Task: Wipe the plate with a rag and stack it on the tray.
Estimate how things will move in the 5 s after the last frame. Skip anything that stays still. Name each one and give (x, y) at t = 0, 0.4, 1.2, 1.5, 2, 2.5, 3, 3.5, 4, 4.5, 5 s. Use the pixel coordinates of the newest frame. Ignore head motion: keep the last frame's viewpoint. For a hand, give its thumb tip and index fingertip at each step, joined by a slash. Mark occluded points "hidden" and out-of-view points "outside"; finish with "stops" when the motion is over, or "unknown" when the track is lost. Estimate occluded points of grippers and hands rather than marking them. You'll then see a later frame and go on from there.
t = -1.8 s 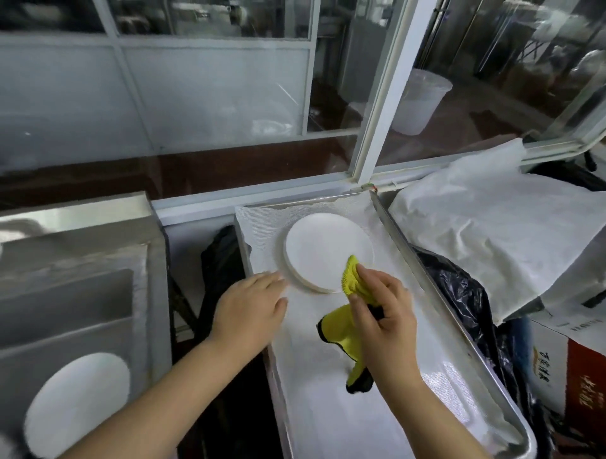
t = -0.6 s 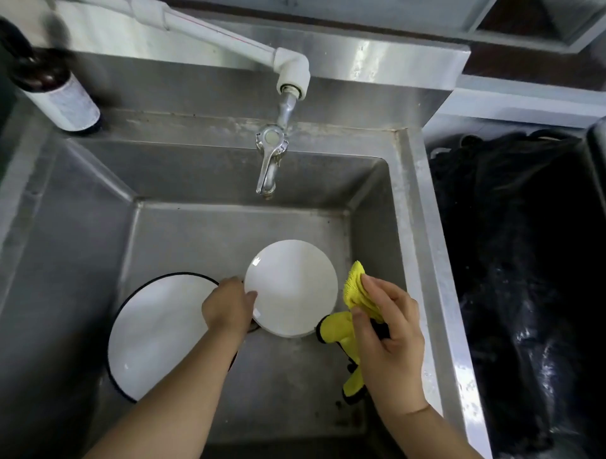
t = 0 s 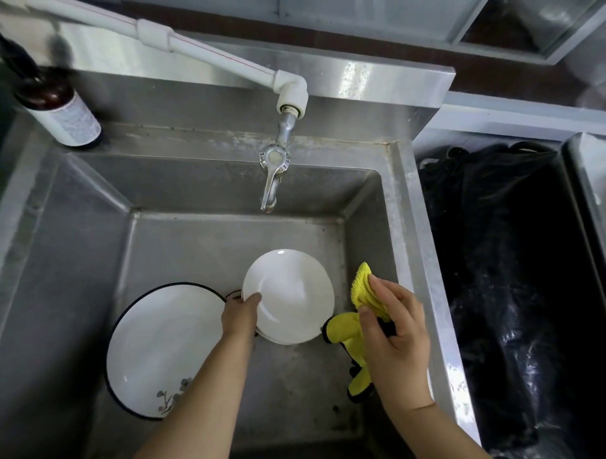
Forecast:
yellow rag with black trim: (356, 327) (377, 329) hidden hidden hidden hidden hidden hidden hidden hidden hidden
left hand: (257, 297)/(254, 297) (247, 285)/(252, 286) unknown
right hand: (361, 311)/(367, 281) (380, 307)/(392, 276) unknown

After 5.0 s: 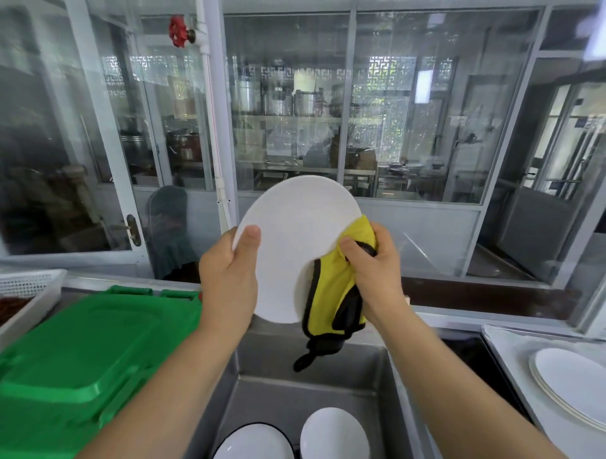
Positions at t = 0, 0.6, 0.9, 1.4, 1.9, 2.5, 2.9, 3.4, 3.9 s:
yellow rag with black trim: (335, 289) (335, 279) (346, 270) (342, 277) (352, 263) (367, 334) (379, 300) (335, 278) (336, 291)
small white plate: (298, 249) (304, 292) (294, 247) (305, 241) (288, 246) (312, 264) (296, 274) (302, 277) (295, 275)
left hand: (254, 225)/(270, 240) (295, 243)/(277, 271) (253, 213)/(271, 225) (254, 221)/(268, 227) (231, 223)/(246, 233) (262, 236)/(264, 242) (290, 243)/(298, 259) (257, 251)/(265, 253) (252, 243)/(262, 251)
right hand: (340, 240)/(350, 225) (310, 244)/(303, 220) (342, 232)/(356, 194) (281, 285)/(275, 247) (343, 282)/(327, 264) (349, 240)/(346, 225) (326, 283)/(308, 267) (329, 290)/(323, 269) (309, 314)/(294, 295)

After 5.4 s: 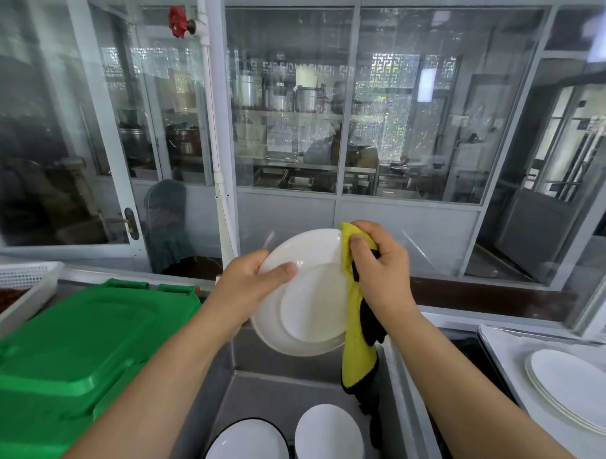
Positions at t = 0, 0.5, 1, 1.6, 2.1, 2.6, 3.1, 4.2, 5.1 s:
yellow rag with black trim: (360, 317) (352, 313) (351, 329) (358, 320) (329, 318) (352, 319) (343, 318) (323, 304) (281, 303)
small white plate: (307, 292) (307, 292) (316, 263) (298, 302) (303, 250) (299, 286) (282, 245) (288, 259) (247, 286)
left hand: (297, 266)/(294, 269) (323, 270)/(303, 269) (306, 268)/(297, 252) (320, 268)/(306, 273) (276, 242)/(273, 236) (294, 252)/(297, 253) (234, 218)/(246, 218) (250, 239)/(259, 242) (195, 261)/(206, 263)
right hand: (355, 235)/(341, 227) (338, 231)/(325, 219) (381, 246)/(372, 241) (317, 237)/(306, 224) (373, 228)/(363, 224) (311, 224)/(305, 209) (351, 232)/(345, 213) (313, 251)/(304, 226) (222, 298)/(211, 277)

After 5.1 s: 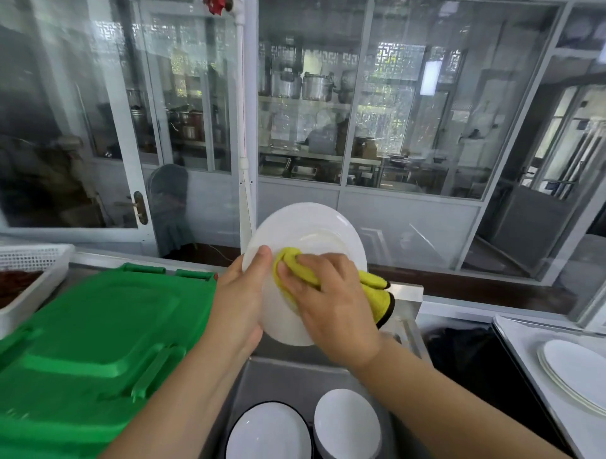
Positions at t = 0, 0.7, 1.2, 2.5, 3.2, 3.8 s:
yellow rag with black trim: (355, 289) (339, 331) (410, 367) outside outside outside
small white plate: (305, 273) (312, 315) (388, 285) (592, 367) (576, 377) (577, 373)
left hand: (266, 245)/(275, 248) (297, 280)/(306, 274) (362, 257)/(375, 258) outside outside outside
right hand: (295, 282)/(284, 261) (325, 259)/(318, 242) (450, 306)/(459, 277) outside outside outside

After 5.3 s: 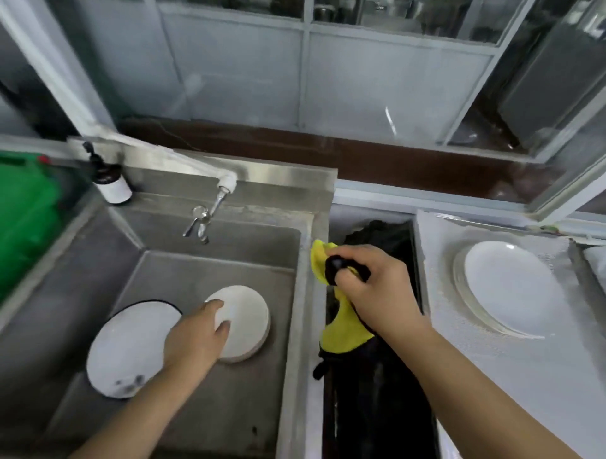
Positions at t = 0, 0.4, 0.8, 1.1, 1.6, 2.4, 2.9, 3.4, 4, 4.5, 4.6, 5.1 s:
yellow rag with black trim: (339, 312) (213, 315) (221, 332) (226, 334) (231, 324) (147, 303) outside outside outside outside outside outside
small white plate: (238, 321) (238, 321) (238, 321) (230, 319) (226, 321) (105, 283) outside outside outside outside outside outside
left hand: (226, 317)/(221, 297) (177, 319)/(181, 324) (195, 316)/(191, 319) (192, 314)/(190, 317) (194, 303)/(197, 310) (37, 270)/(40, 286) outside outside unknown
right hand: (342, 273)/(325, 251) (228, 299)/(213, 282) (236, 320)/(226, 303) (240, 323)/(229, 305) (248, 310)/(238, 291) (158, 276)/(142, 250) outside outside outside outside outside unknown

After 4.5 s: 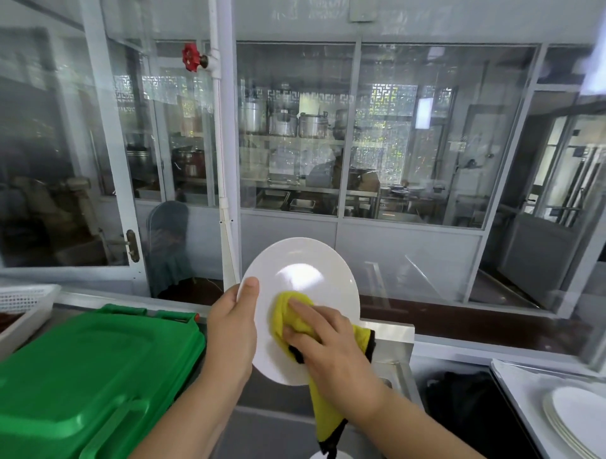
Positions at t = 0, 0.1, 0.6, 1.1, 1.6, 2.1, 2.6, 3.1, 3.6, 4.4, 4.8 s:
yellow rag with black trim: (317, 350) (337, 354) (338, 315) (364, 342) (369, 332) (373, 342) (359, 324) (320, 357) (366, 287) (366, 358) (370, 356)
small white plate: (299, 310) (298, 310) (323, 339) (322, 334) (330, 334) (332, 343) (324, 309) (320, 293) (333, 316) (327, 308) (317, 342)
left hand: (249, 277)/(267, 283) (251, 276)/(270, 282) (292, 285)/(294, 312) (301, 294)/(305, 306) (311, 283)/(302, 317) (315, 286)/(326, 308) (274, 269)/(294, 281) (256, 267)/(274, 275) (281, 268)/(298, 293) (272, 304)/(280, 306) (288, 305)/(297, 318)
right hand: (298, 344)/(284, 330) (323, 340)/(311, 329) (318, 280)/(316, 249) (352, 289)/(358, 264) (354, 278)/(360, 255) (358, 291)/(365, 265) (351, 308)/(354, 272) (303, 375)/(295, 337) (351, 294)/(354, 259) (378, 310)/(381, 296) (376, 348)/(357, 335)

